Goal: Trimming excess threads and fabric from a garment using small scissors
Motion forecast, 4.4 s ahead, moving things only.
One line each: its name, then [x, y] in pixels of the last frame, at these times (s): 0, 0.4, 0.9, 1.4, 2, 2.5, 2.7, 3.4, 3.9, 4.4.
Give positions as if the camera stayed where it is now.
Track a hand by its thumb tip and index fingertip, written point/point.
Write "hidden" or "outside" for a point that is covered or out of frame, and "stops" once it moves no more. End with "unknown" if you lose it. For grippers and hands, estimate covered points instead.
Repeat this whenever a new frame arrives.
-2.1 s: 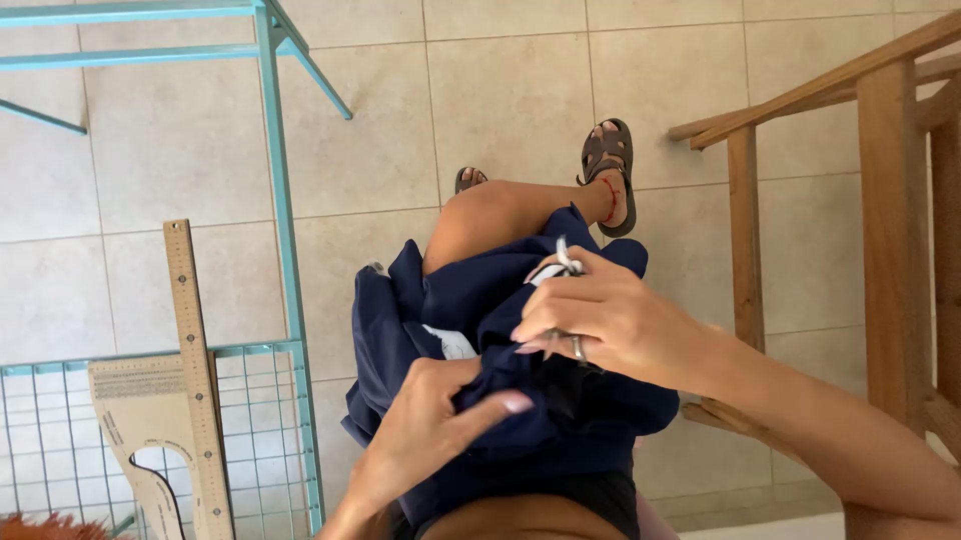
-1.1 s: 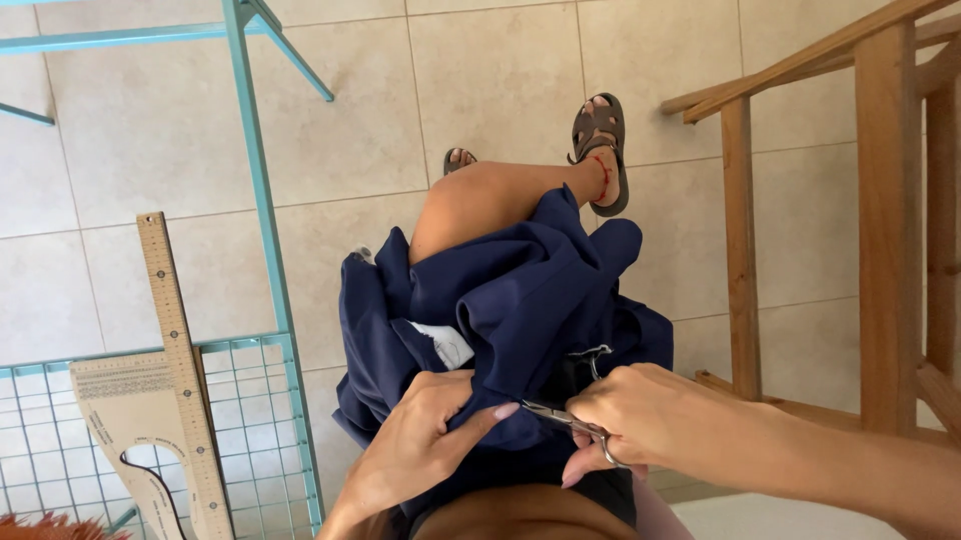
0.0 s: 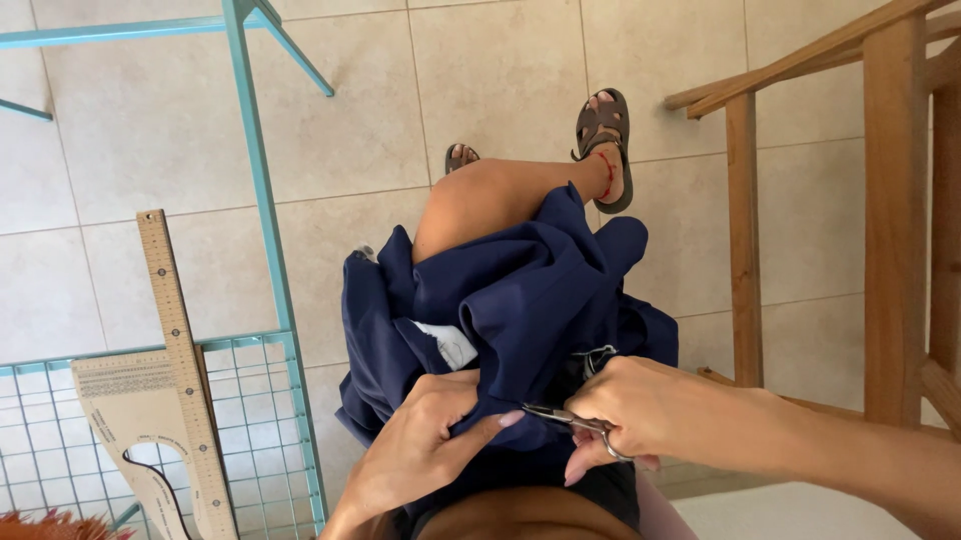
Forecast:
small scissors with ribbon: [581, 423] [586, 428] [591, 428] [588, 427] [579, 425] [563, 432] [562, 447] [601, 390] [547, 352] [611, 396]
left hand: [516, 416]/[450, 431] [516, 415]/[455, 434] [520, 423]/[465, 438] [518, 424]/[463, 436] [519, 426]/[442, 434] [511, 428]/[482, 401] [506, 423]/[486, 416] [496, 403]/[464, 414] [515, 421]/[471, 425] [518, 430]/[499, 425]
right hand: [569, 486]/[605, 447] [573, 495]/[607, 472] [581, 498]/[608, 486] [584, 494]/[600, 481] [576, 486]/[593, 480] [554, 500]/[579, 461] [559, 506]/[575, 444] [573, 380]/[574, 400] [526, 353]/[529, 370] [591, 437]/[563, 356]

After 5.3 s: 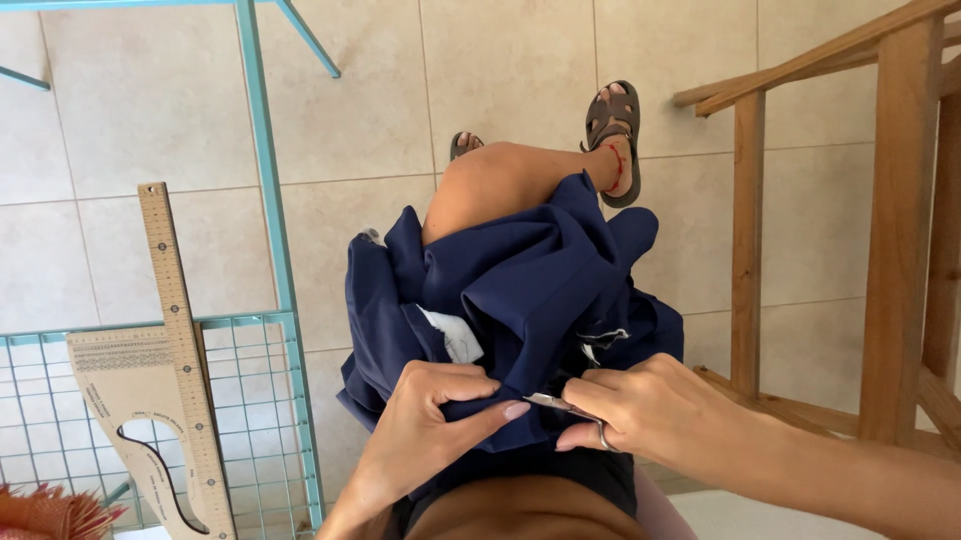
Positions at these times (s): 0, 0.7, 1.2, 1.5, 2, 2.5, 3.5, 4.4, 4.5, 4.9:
navy blue jacket: [509, 307] [511, 306] [512, 307] [511, 307] [513, 306] [513, 307] [488, 303] [525, 305] [551, 320] [521, 363]
small scissors with ribbon: [575, 409] [579, 408] [579, 407] [576, 406] [577, 410] [577, 412] [543, 373] [687, 215] [678, 206] [660, 233]
navy sleeve piece with black lining: hidden hidden hidden hidden hidden hidden hidden [508, 384] [403, 386] outside
left hand: [528, 403]/[467, 430] [529, 408]/[486, 430] [530, 409]/[496, 428] [531, 413]/[480, 434] [524, 410]/[488, 433] [527, 414]/[502, 425] [517, 403]/[502, 415] [477, 407]/[489, 398] [304, 417]/[313, 393] unknown
right hand: [560, 445]/[597, 412] [563, 448]/[601, 414] [563, 449]/[605, 412] [562, 454]/[598, 413] [566, 468]/[600, 421] [568, 468]/[601, 424] [517, 363]/[516, 371] [623, 197]/[644, 213] [612, 200]/[624, 189] [615, 305]/[603, 97]

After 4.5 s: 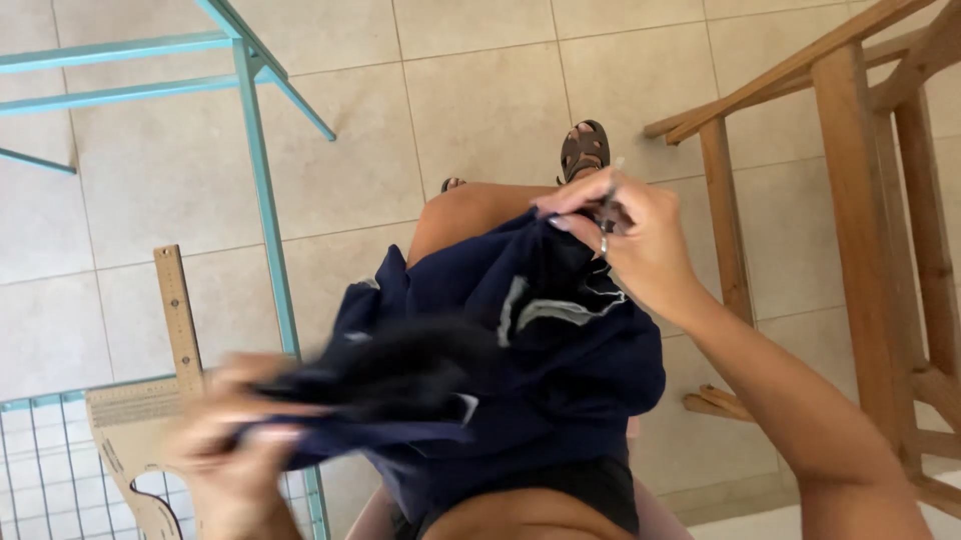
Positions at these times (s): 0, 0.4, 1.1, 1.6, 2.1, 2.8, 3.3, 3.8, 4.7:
navy blue jacket: [526, 337] [495, 376] [623, 370] [623, 370] [545, 310] [502, 341] [546, 315] [496, 338] [523, 348]
small scissors with ribbon: [605, 222] [580, 243] hidden outside [813, 370] [634, 323] [632, 446] [620, 372] [703, 334]
navy sleeve piece with black lining: [383, 397] [32, 236] outside [771, 350] outside hidden hidden hidden hidden
left hand: [293, 426]/[303, 407] outside [667, 297]/[678, 227] [592, 283]/[625, 262] [523, 270]/[535, 214] [542, 291]/[513, 264] [477, 157]/[482, 154] [352, 323]/[375, 333] [573, 165]/[534, 195]
right hand: [551, 221]/[559, 212] [545, 303]/[526, 139] unknown

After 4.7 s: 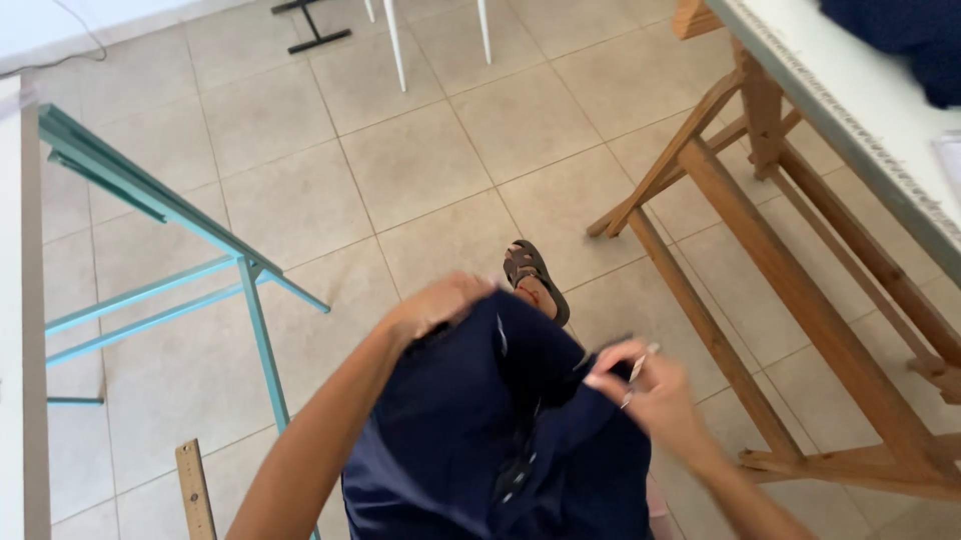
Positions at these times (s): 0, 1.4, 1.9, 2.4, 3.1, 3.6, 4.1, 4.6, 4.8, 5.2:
navy blue jacket: [488, 428] [362, 485] outside hidden outside hidden outside [456, 492] [454, 448] [454, 443]
small scissors with ribbon: [634, 378] outside outside hidden [703, 385] [696, 244] outside [630, 268] [609, 317] [586, 320]
left hand: [500, 279]/[478, 308] [369, 305]/[349, 352] outside outside unknown
right hand: [589, 384]/[598, 378] outside outside unknown

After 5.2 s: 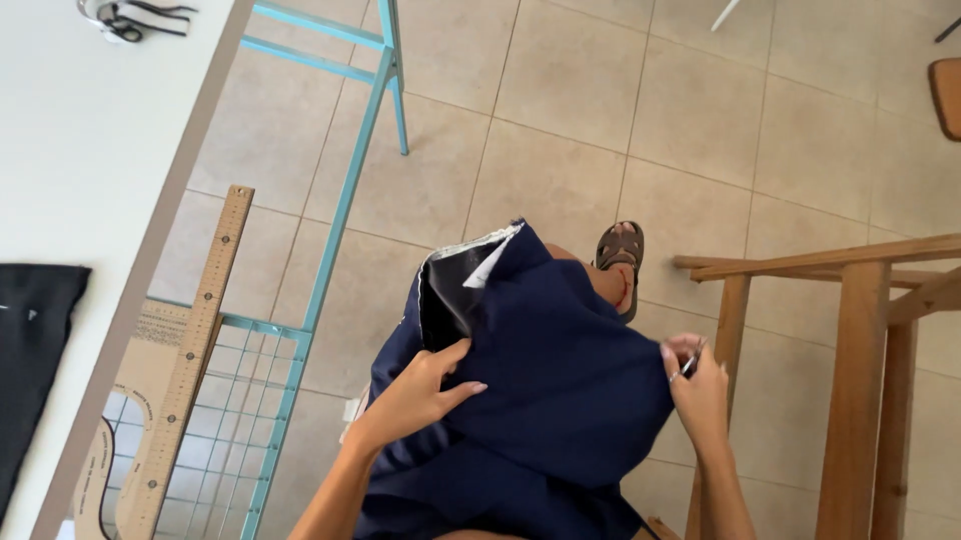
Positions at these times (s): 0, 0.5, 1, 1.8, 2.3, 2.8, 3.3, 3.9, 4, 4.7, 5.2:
navy blue jacket: [518, 393] [493, 407] [484, 359] [492, 353] [507, 367] [515, 347] [522, 337] [522, 341] [519, 345] [529, 346] [533, 354]
small scissors with ribbon: [689, 364] [619, 313] [673, 234] [679, 235] [684, 249] [655, 225] [650, 423] [611, 499] [602, 480] outside [592, 519]
left hand: [485, 384]/[477, 360] [479, 353]/[480, 358] [449, 237]/[444, 291] [474, 253]/[457, 288] [571, 283]/[523, 280] [562, 200]/[545, 220] [526, 176]/[510, 200] [527, 189]/[504, 214] [511, 192]/[495, 214] [480, 195]/[467, 215] [501, 236]/[501, 239]
right hand: [663, 351]/[670, 345] [584, 297]/[605, 290] [651, 211]/[662, 224] [654, 210]/[666, 221] [657, 223]/[668, 237] [617, 213]/[635, 198] [643, 399]/[620, 396] [624, 508]/[610, 497] [608, 470]/[588, 479] outside/[465, 539] [549, 527]/[541, 499]

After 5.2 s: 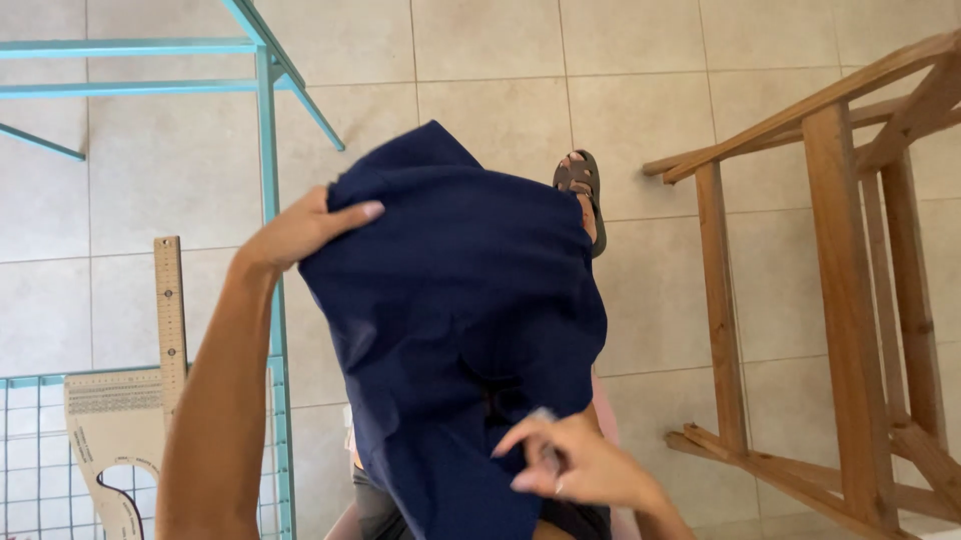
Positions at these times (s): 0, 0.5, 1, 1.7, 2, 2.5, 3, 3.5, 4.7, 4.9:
navy blue jacket: [458, 315] [469, 334] [462, 334] [456, 332] [454, 332] [462, 330] [454, 330] stops
small scissors with ribbon: [553, 455] [526, 372] [519, 372] [605, 366] [491, 416] [389, 403] [392, 404] [440, 387] stops
left hand: [381, 209]/[393, 210] [408, 377]/[367, 350] [393, 280]/[377, 292] [403, 309]/[344, 320] [405, 274]/[371, 317] [411, 268]/[357, 297] [410, 273]/[356, 298] [406, 272]/[352, 295] [406, 276]/[359, 308] [405, 284]/[374, 314]
right hand: [511, 475]/[500, 450] [487, 394]/[503, 369] [510, 386]/[503, 366] [593, 373]/[571, 351] [476, 416]/[440, 396] [385, 402]/[371, 391] [391, 404]/[377, 384] [437, 384]/[415, 368] stops

